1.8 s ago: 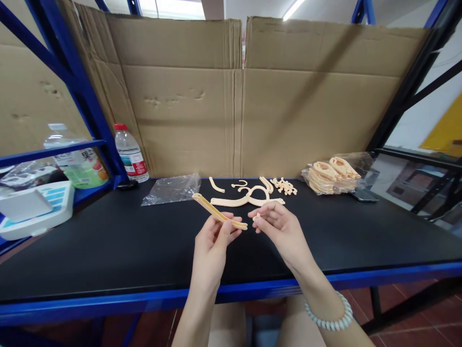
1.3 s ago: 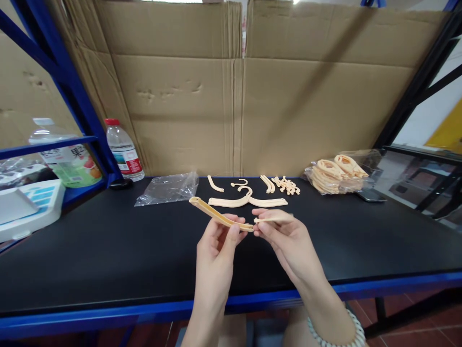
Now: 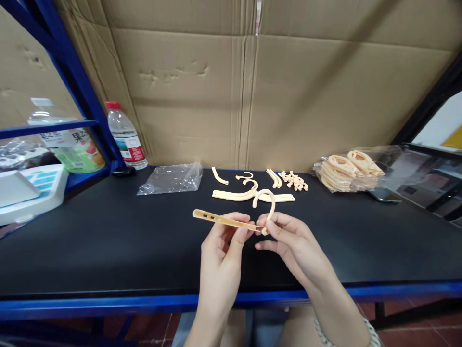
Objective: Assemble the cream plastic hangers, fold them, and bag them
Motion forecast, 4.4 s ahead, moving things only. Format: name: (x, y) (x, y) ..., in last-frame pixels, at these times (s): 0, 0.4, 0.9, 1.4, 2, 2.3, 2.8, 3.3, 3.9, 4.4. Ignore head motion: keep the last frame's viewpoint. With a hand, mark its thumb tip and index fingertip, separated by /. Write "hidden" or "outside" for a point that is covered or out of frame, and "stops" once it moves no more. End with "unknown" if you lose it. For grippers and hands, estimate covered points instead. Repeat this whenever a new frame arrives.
cream hanger arm: (226, 221) (229, 223) (226, 222) (221, 204) (213, 183) (216, 184) (223, 187) (225, 188) (224, 187) (221, 187)
cream hanger hook: (268, 204) (265, 203) (264, 205) (260, 189) (224, 174) (229, 177) (236, 181) (241, 182) (239, 187) (234, 190)
cream hanger arm: (274, 178) (274, 178) (274, 178) (274, 178) (273, 174) (278, 170) (266, 177) (270, 176) (262, 185) (260, 186)
left hand: (247, 223)/(247, 219) (251, 228)/(251, 224) (247, 228)/(245, 226) (243, 211)/(241, 211) (230, 188)/(226, 187) (239, 193)/(231, 190) (245, 203)/(235, 195) (246, 204)/(238, 196) (247, 206)/(238, 200) (247, 207)/(236, 200)
right hand: (266, 221)/(261, 227) (265, 220)/(266, 229) (257, 222)/(262, 235) (258, 211)/(264, 221) (276, 186)/(272, 186) (277, 166)/(274, 168) (267, 187)/(271, 171) (259, 191)/(262, 190) (251, 200)/(251, 197) (249, 203)/(251, 198)

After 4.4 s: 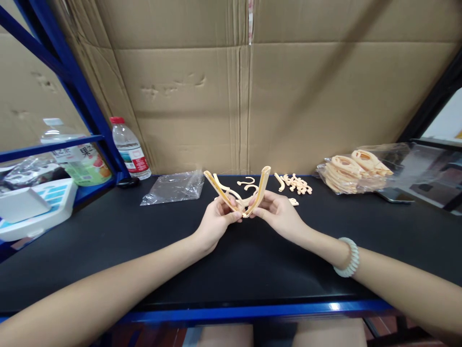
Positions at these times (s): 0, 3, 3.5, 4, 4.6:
cream hanger arm: (222, 195) (242, 218) stops
cream hanger hook: (235, 197) (255, 199) (255, 199) (255, 199) hidden
cream hanger arm: (259, 194) (281, 217) (281, 217) (281, 217) hidden
cream hanger arm: (218, 185) (218, 185) (221, 188) (221, 184) (242, 200)
cream hanger hook: (247, 180) (247, 180) (243, 183) (242, 171) (264, 191)
left hand: (248, 215)/(236, 208) (216, 304)/(204, 327) (218, 184)/(223, 185) (224, 187)/(226, 189) (245, 211)/(243, 213)
right hand: (250, 211)/(251, 205) (265, 190)/(263, 191) (242, 181)/(244, 177) (244, 171)/(245, 172) (269, 194)/(264, 192)

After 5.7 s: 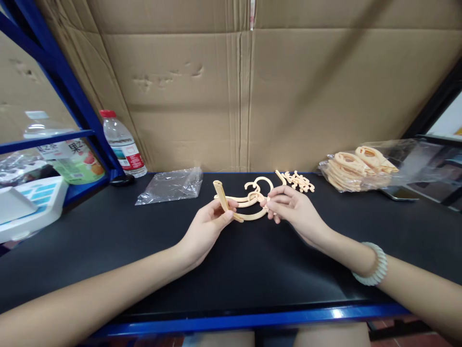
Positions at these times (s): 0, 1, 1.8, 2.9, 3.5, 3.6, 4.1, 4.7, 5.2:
cream hanger arm: (225, 204) (230, 216) (229, 215) (232, 217) (229, 202) (229, 202) (225, 201) stops
cream hanger hook: (265, 187) (265, 192) (268, 191) (265, 195) (247, 192) (246, 191) (241, 190) stops
cream hanger arm: (282, 178) (282, 178) (282, 178) (282, 178) (282, 178) (282, 178) (276, 175) (259, 193) (276, 188)
left hand: (238, 212)/(237, 207) (245, 220)/(238, 224) (244, 218)/(240, 225) (252, 222)/(244, 218) (254, 220)/(247, 215) (253, 218)/(247, 215) (250, 216)/(243, 212) (248, 215)/(242, 211) (250, 219)/(245, 211)
right hand: (266, 202)/(270, 198) (261, 210)/(259, 214) (263, 206)/(263, 212) (258, 210)/(269, 216) (266, 195)/(262, 193) (276, 188)/(271, 188) (281, 178)/(277, 179) (268, 203)/(266, 193) (264, 206)/(264, 202)

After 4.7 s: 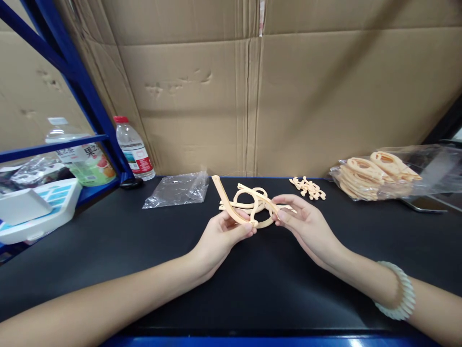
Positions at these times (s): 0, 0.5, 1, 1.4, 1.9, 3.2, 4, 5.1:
cream hanger arm: hidden hidden hidden hidden hidden (246, 225) (249, 229) (241, 197)
cream hanger hook: hidden hidden hidden hidden hidden (263, 207) (265, 208) (257, 184)
cream hanger arm: (297, 223) (297, 223) (297, 223) (297, 223) (297, 223) (297, 223) (290, 229) (275, 200)
cream hanger arm: (229, 207) (230, 209) (233, 210) (234, 211) (235, 212) (225, 194) (248, 222) (241, 192)
cream hanger hook: (248, 198) (250, 201) (251, 210) (249, 211) (250, 214) (258, 173) (262, 201) (256, 179)
cream hanger arm: (269, 202) (287, 198) (275, 206) (277, 205) (277, 208) (286, 203) (290, 220) (275, 194)
cream plastic hanger: (261, 203) (261, 203) (261, 203) (261, 203) (261, 203) (261, 203) (267, 210) (258, 190)
cream plastic hanger: (265, 202) (265, 202) (265, 202) (265, 202) (265, 202) (265, 202) (265, 204) (258, 187)
left hand: (256, 225)/(250, 220) (258, 229)/(253, 220) (260, 235)/(255, 227) (261, 238)/(254, 228) (260, 239)/(255, 231) (223, 191)/(222, 188) (233, 226)/(229, 230) (226, 195)/(226, 199)
right hand: (277, 212)/(275, 201) (273, 216)/(273, 210) (267, 227)/(264, 212) (266, 227)/(265, 214) (265, 231)/(265, 221) (300, 203)/(297, 203) (307, 229)/(310, 229) (290, 201)/(290, 204)

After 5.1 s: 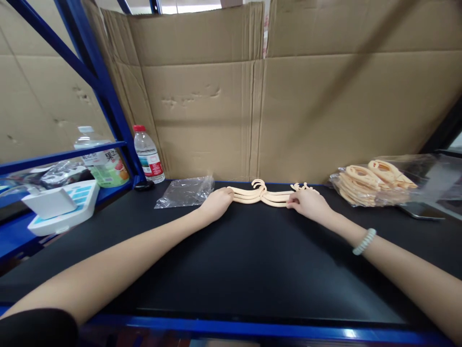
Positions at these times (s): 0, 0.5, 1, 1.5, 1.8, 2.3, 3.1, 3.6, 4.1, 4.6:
cream hanger arm: (244, 196) (246, 185) (247, 187) (248, 186) (246, 187) stops
left hand: (230, 198)/(231, 202) (231, 195)/(233, 199) (239, 196)/(242, 189) (247, 205)/(250, 190) (248, 206)/(252, 190) (247, 203)/(248, 192) (238, 196)/(244, 194) (238, 198)/(242, 195) (238, 198)/(243, 196) (240, 198)/(243, 199)
right hand: (291, 205)/(291, 208) (292, 202)/(290, 203) (277, 204)/(274, 194) (266, 203)/(268, 189) (269, 202)/(264, 195) (269, 204)/(261, 197) (272, 197)/(268, 194) (309, 184)/(303, 186) (303, 191)/(297, 191) (300, 182)/(295, 183)

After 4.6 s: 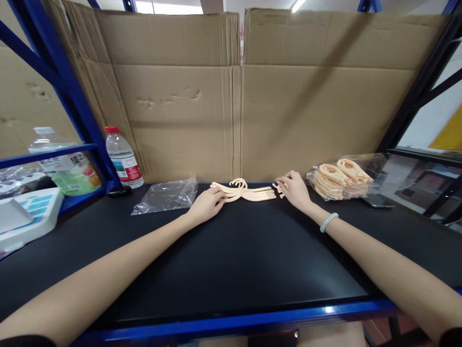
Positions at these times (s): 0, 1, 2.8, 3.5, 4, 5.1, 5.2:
cream hanger arm: (227, 200) (225, 203) (224, 201) (221, 201) (218, 201) (220, 216) (220, 216)
cream hanger hook: hidden (240, 181) (236, 182) (235, 175) (231, 179) (239, 204) (239, 204)
cream hanger arm: (259, 199) (259, 208) (257, 203) (257, 198) (254, 197) (257, 220) (257, 220)
small cream plastic clips: (282, 183) (286, 182) (286, 189) (286, 187) (289, 197) (287, 192) (287, 192)
left hand: (224, 200)/(227, 201) (223, 206)/(230, 205) (221, 204)/(228, 204) (221, 203)/(228, 198) (219, 203)/(223, 199) (213, 217)/(218, 216) (212, 217)/(218, 217)
right hand: (280, 182)/(276, 182) (278, 194)/(282, 189) (272, 200)/(282, 202) (274, 195)/(276, 193) (293, 181)/(292, 182) (277, 223)/(274, 219) (276, 223)/(274, 220)

